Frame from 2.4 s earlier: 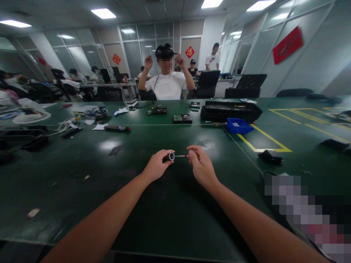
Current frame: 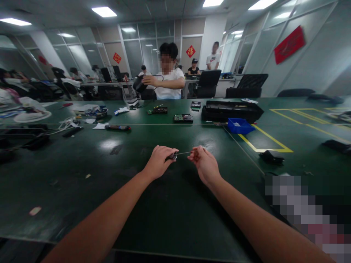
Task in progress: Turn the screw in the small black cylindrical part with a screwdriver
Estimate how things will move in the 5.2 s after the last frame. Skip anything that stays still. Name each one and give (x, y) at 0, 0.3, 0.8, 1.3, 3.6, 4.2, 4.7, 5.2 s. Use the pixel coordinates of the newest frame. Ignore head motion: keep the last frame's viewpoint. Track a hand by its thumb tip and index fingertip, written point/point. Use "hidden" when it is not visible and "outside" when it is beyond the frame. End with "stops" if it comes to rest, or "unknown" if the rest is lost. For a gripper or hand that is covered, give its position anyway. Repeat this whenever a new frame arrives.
black cylindrical part: hidden hidden hidden hidden hidden hidden (67, 152) (140, 148)

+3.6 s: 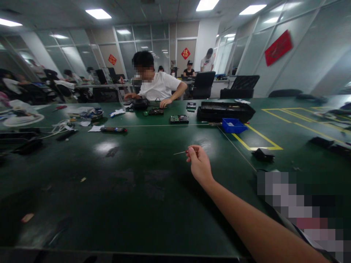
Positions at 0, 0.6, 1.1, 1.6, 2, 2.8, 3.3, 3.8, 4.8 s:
small red-handled screwdriver: (186, 151) (186, 152) (186, 152) (186, 151) (184, 152) (181, 154) (180, 157) (180, 158) (185, 153)
black cylindrical part: hidden hidden (61, 156) (136, 149) (167, 160) (164, 158) stops
right hand: (190, 147)/(188, 149) (190, 148)/(187, 149) (190, 147)/(187, 149) (190, 148)/(187, 149) (187, 149)/(185, 149) (185, 150)/(183, 150) (181, 152)/(187, 162) (183, 152)/(179, 153) (190, 145)/(188, 150)

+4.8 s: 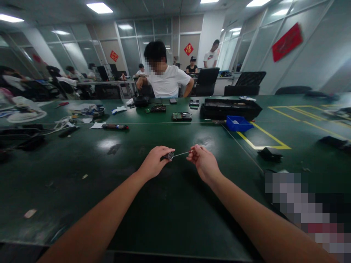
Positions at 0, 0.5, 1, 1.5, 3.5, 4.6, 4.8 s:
black cylindrical part: (168, 156) (168, 159) (168, 156) (161, 152) hidden hidden hidden
left hand: (170, 159)/(175, 151) (170, 162)/(175, 153) (171, 161)/(174, 152) (170, 152)/(169, 154) unknown

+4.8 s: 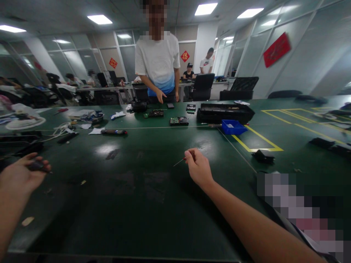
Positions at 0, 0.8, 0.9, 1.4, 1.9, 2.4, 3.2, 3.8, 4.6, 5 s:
black cylindrical part: (37, 166) (155, 154) (165, 157) (167, 163) (167, 160) (167, 161) (166, 161) (168, 160) (171, 166) (166, 156)
left hand: (37, 163)/(40, 155) (157, 152)/(161, 144) (169, 162)/(173, 151) (169, 166)/(173, 158) (169, 165)/(173, 155) (170, 165)/(173, 155) (169, 165)/(172, 155) (170, 163)/(175, 154) (173, 171)/(177, 161) (170, 159)/(170, 150)
right hand: (186, 151)/(185, 156) (186, 152)/(185, 156) (186, 151)/(185, 156) (184, 152)/(184, 158) (188, 150)/(185, 152) (183, 152)/(185, 160) (185, 154)/(181, 153) (192, 147)/(189, 152) (188, 150)/(186, 156) (192, 147)/(190, 151)

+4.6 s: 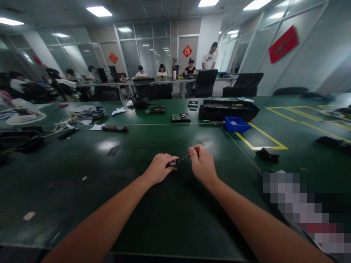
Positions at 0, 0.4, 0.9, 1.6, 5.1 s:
black cylindrical part: (173, 163) (168, 153) (169, 156) (158, 152) hidden
left hand: (175, 168)/(179, 158) (172, 157)/(173, 147) (176, 159)/(176, 157) (164, 149)/(165, 151) unknown
right hand: (191, 148)/(189, 153) (195, 144)/(193, 148) (201, 144)/(197, 148) (199, 144)/(195, 148) (194, 146)/(191, 150)

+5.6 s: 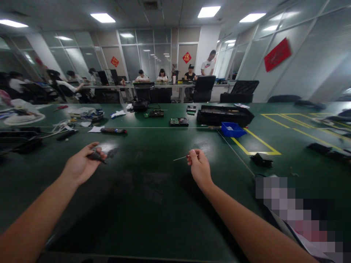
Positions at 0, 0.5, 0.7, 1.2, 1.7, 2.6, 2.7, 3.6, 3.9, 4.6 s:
black cylindrical part: (97, 156) (152, 154) (165, 156) (166, 161) (166, 159) (166, 159) (166, 159) (168, 160) (168, 161) (171, 164)
left hand: (97, 151)/(98, 144) (154, 151)/(159, 143) (167, 157)/(173, 148) (168, 164)/(173, 157) (170, 164)/(173, 154) (169, 163)/(172, 153) (169, 162)/(171, 153) (170, 163)/(173, 155) (172, 166)/(174, 157) (173, 168)/(176, 160)
right hand: (191, 149)/(189, 153) (192, 149)/(189, 153) (192, 149)/(189, 152) (188, 149)/(186, 157) (188, 150)/(186, 152) (182, 154)/(185, 160) (183, 155)/(181, 154) (194, 148)/(191, 153) (192, 148)/(189, 152) (188, 151)/(186, 155)

